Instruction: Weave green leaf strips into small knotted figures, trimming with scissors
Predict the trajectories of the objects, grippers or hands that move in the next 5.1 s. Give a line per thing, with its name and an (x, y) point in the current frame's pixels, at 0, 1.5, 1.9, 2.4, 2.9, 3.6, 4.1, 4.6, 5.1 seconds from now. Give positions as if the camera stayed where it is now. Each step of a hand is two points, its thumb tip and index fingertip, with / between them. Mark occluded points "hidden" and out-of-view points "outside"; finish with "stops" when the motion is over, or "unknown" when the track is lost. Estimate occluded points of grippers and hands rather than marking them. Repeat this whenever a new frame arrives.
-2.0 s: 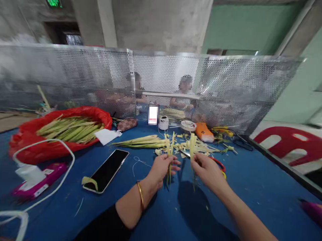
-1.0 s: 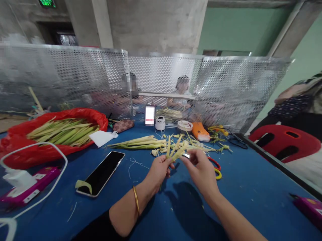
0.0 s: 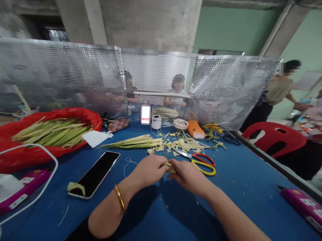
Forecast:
bundle of green leaf strips: (170, 167) (161, 156) (160, 155) (162, 160) (160, 159) (154, 156) (158, 156) (148, 150) (168, 155)
left hand: (167, 168)/(163, 176) (173, 154)/(173, 160) (174, 154)/(173, 162) (164, 147)/(164, 157) (165, 148)/(166, 158) (157, 146)/(158, 153) (162, 147)/(166, 155) (149, 144)/(152, 147) (171, 150)/(173, 164)
right hand: (171, 175)/(168, 168) (179, 154)/(178, 153) (176, 157)/(175, 157) (176, 155)/(175, 160) (167, 168)/(166, 170) (199, 143)/(195, 148) (161, 168)/(166, 171) (176, 164)/(179, 168) (182, 149)/(181, 155)

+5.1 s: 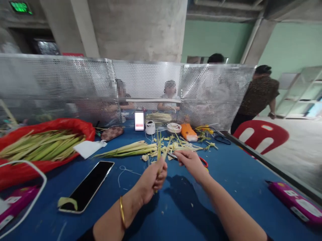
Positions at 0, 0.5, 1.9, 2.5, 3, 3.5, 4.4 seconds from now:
bundle of green leaf strips: (160, 161) (171, 164) (155, 191) (117, 169) (111, 165) (117, 163) (144, 186)
thin white thread: (124, 172) (124, 172) (124, 172) (124, 172) (108, 183) (115, 175) (176, 159)
left hand: (162, 155)/(165, 169) (173, 165)/(172, 179) (171, 169)/(172, 176) (126, 143)/(128, 144) (116, 140)/(118, 141) (128, 143)/(129, 144) (160, 160)/(158, 164)
right hand: (174, 153)/(174, 160) (173, 153)/(173, 156) (167, 165)/(169, 169) (166, 166)/(166, 163) (129, 178)/(130, 180) (152, 160)/(155, 163) (199, 151)/(196, 154)

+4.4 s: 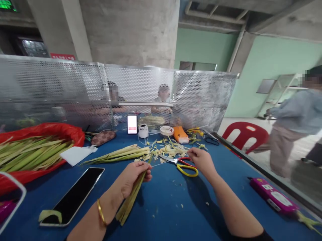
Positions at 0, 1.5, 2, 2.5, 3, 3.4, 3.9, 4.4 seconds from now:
bundle of green leaf strips: (135, 191) (142, 204) (137, 197) (135, 188) (145, 200) (160, 181) (159, 169) (124, 199)
thin white thread: (164, 163) (158, 176) (158, 171) (161, 170) (159, 175) (160, 178) (157, 176) (160, 179)
left hand: (151, 164)/(149, 168) (163, 176)/(159, 182) (155, 170)/(153, 174) (148, 163)/(148, 166) (162, 173)/(160, 177) (161, 182)/(163, 185) (159, 171)/(159, 175) (160, 182)/(164, 187)
right hand: (189, 154)/(187, 156) (163, 174)/(166, 181) (170, 164)/(173, 169) (172, 162)/(174, 167) (164, 172)/(166, 178) (166, 176)/(166, 182) (163, 177)/(167, 185) (167, 178)/(166, 186)

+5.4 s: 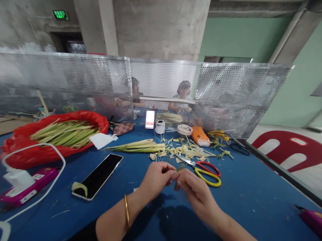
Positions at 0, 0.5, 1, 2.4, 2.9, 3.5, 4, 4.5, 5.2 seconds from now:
bundle of green leaf strips: (179, 171) (141, 186) (181, 190) (182, 185) (159, 171) (165, 182) (176, 172) (160, 193) (160, 198)
thin white thread: (175, 177) (175, 178) (187, 179) (188, 177) (176, 170) (183, 181) (177, 175) (174, 179) (177, 175)
left hand: (177, 173)/(177, 174) (175, 176)/(179, 178) (186, 195)/(188, 197) (187, 190)/(189, 191) (174, 169)/(179, 167) (177, 187)/(183, 191) (176, 170)/(178, 172) (180, 175)/(176, 174) (176, 170)/(174, 170)
right hand: (183, 182)/(181, 193) (180, 191)/(180, 202) (185, 168)/(186, 175) (186, 168)/(189, 176) (180, 183)/(180, 192) (186, 173)/(188, 183) (178, 177)/(180, 186) (179, 181)/(180, 191) (182, 172)/(181, 181)

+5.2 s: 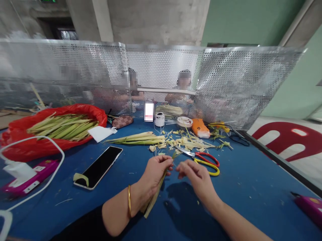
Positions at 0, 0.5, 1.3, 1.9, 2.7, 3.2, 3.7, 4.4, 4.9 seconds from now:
bundle of green leaf strips: (158, 187) (163, 189) (163, 189) (163, 189) (161, 189) (160, 194) (153, 199) (154, 213) (153, 207)
thin white thread: (175, 165) (178, 163) (179, 165) (178, 164) (175, 165) (174, 168) (175, 172) (171, 180) (172, 178)
left hand: (174, 161)/(172, 161) (182, 165)/(178, 166) (180, 166)/(176, 165) (178, 165)/(176, 164) (175, 160)/(174, 161) (177, 166)/(175, 168) (171, 177)/(174, 179) (166, 182)/(166, 183) (168, 173)/(169, 175)
right hand: (181, 162)/(179, 171) (179, 161)/(180, 165) (180, 162)/(182, 166) (179, 163)/(180, 165) (179, 165)/(179, 173) (177, 169)/(177, 176) (180, 172)/(180, 177) (182, 180)/(176, 184) (183, 181)/(180, 187)

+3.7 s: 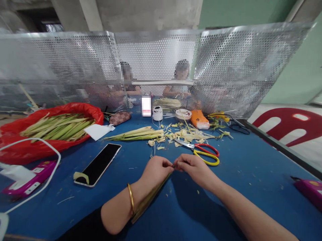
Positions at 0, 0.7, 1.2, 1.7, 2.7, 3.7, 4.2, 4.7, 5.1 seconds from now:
bundle of green leaf strips: (153, 194) (154, 207) (153, 202) (153, 200) (155, 197) (155, 197) (152, 196) (151, 195) (152, 192)
thin white thread: (174, 167) (171, 174) (171, 172) (170, 171) (178, 171) (173, 169) (173, 169) (174, 167) (175, 164)
left hand: (171, 171)/(173, 173) (165, 176)/(165, 178) (168, 167)/(168, 169) (170, 165)/(167, 169) (176, 172)/(174, 173) (174, 171)/(172, 168) (170, 166)/(172, 169) stops
right hand: (179, 166)/(179, 172) (181, 173)/(175, 178) (182, 174)/(179, 181) (181, 174)/(178, 180) (178, 162)/(173, 154) (176, 167)/(177, 171) (179, 167)/(173, 168) (178, 168)/(175, 170) (178, 164)/(177, 164)

